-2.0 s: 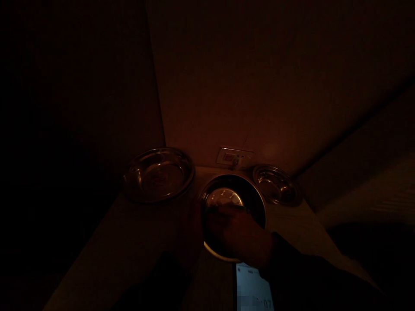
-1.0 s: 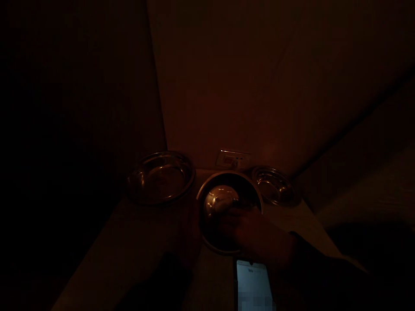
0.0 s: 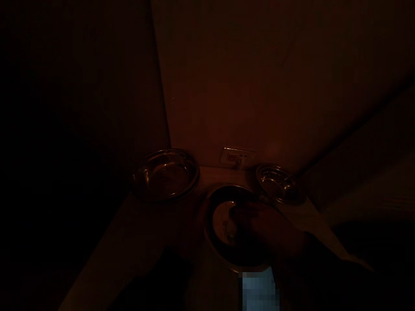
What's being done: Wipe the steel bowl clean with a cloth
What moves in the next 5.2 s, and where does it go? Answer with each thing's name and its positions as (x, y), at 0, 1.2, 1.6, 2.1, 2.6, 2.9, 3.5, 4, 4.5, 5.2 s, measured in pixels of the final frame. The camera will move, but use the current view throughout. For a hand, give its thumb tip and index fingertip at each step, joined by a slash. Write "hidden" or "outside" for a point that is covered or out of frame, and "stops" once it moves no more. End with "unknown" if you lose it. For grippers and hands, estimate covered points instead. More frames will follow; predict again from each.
steel bowl: (238, 227) (240, 224) (241, 225) (239, 222) (240, 223) (237, 220) (236, 219) (234, 217) (233, 217) (231, 210)
dark cloth: (245, 226) (232, 230) (227, 232) (227, 230) (226, 228) (235, 221) (228, 233) (222, 218) (224, 228) (215, 204)
right hand: (243, 223)/(232, 220) (234, 219)/(227, 216) (222, 236)/(215, 234) (223, 231)/(216, 230) (222, 222)/(214, 219) (231, 211)/(228, 206) (221, 235)/(213, 238) (215, 207)/(213, 205) (216, 229)/(210, 229) (213, 200)/(209, 197)

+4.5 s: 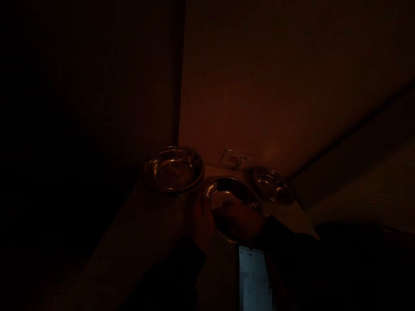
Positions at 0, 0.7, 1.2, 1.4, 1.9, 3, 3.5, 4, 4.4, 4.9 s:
dark cloth: (224, 221) (216, 199) (235, 215) (245, 209) (231, 213) (230, 224) (238, 214) (228, 224) (226, 207) (224, 221)
right hand: (217, 221)/(211, 221) (215, 196)/(210, 194) (229, 202)/(222, 201) (241, 185)/(232, 181) (231, 214)/(224, 213) (226, 232)/(215, 237) (231, 200)/(228, 201) (227, 232)/(219, 234) (225, 197)/(222, 199) (220, 223)/(216, 226)

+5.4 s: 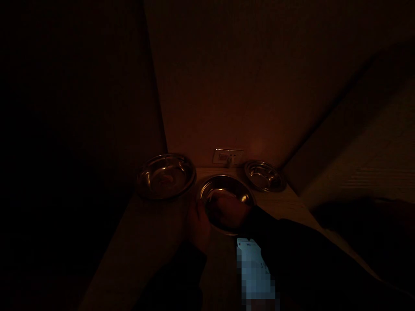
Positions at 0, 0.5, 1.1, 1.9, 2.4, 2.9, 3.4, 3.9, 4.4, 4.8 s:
dark cloth: (219, 216) (216, 215) (216, 217) (216, 219) (221, 221) (211, 222) (213, 222) (225, 218) (220, 223) (224, 224)
left hand: (199, 199)/(203, 193) (196, 198)/(200, 191) (199, 198)/(203, 193) (191, 193)/(193, 189) (192, 189)/(201, 188) (188, 191)/(196, 189) (192, 193)/(195, 188) (194, 188)/(198, 186) (191, 188)/(197, 187) (195, 187)/(201, 184)

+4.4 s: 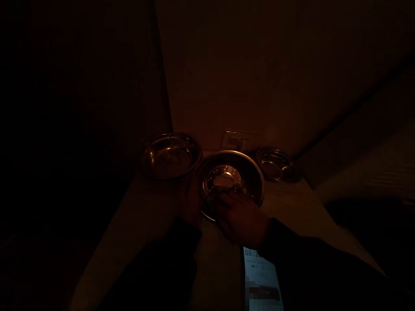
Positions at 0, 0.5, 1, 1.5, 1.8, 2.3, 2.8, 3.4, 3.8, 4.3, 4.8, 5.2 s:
steel bowl: (231, 187) (234, 189) (233, 179) (237, 174) (239, 172) (240, 171) (236, 171) (237, 169) (239, 171) stops
dark cloth: (222, 209) (226, 211) (223, 202) (222, 194) (226, 192) (229, 196) (241, 194) (234, 197) (233, 194) (234, 196) (234, 199) (227, 203)
left hand: (193, 170)/(200, 171) (198, 171)/(205, 168) (196, 168)/(210, 164) unknown
right hand: (216, 214)/(212, 207) (221, 217)/(216, 205) (221, 200)/(213, 194) (224, 197)/(214, 192) (229, 190)/(220, 183) (240, 210)/(220, 192) (254, 194)/(243, 180) (236, 205)/(228, 189) (234, 204)/(227, 187) (244, 205)/(233, 193) (241, 206)/(228, 190) (231, 206)/(217, 188)

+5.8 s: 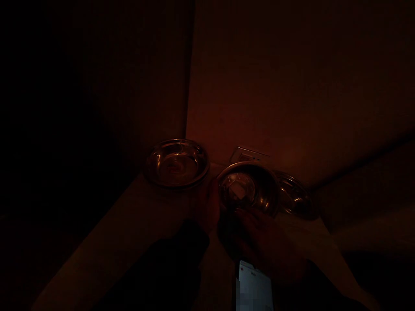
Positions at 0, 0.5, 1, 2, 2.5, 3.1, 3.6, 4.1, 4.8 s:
dark cloth: (232, 229) (230, 231) (226, 228) (232, 224) (224, 220) (234, 227) (230, 215) (239, 218) (236, 215)
right hand: (236, 233)/(232, 213) (237, 234)/(227, 218) (231, 223)/(218, 206) (242, 229)/(228, 216) (228, 214)/(210, 194) (237, 227)/(220, 216) (227, 212)/(212, 200) (249, 223)/(237, 207) (245, 220)/(235, 201)

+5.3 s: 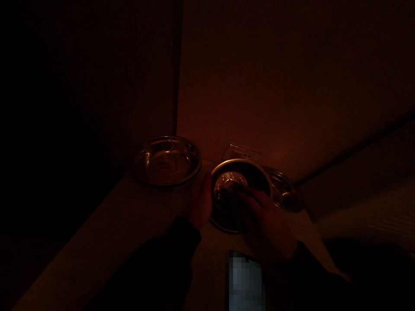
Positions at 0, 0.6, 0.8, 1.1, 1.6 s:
dark cloth: (235, 205) (235, 209) (223, 205) (230, 217) (223, 213)
right hand: (242, 205)/(231, 191) (238, 209)/(223, 201) (224, 205)/(209, 195) (237, 223)/(225, 220) (226, 214)/(212, 201)

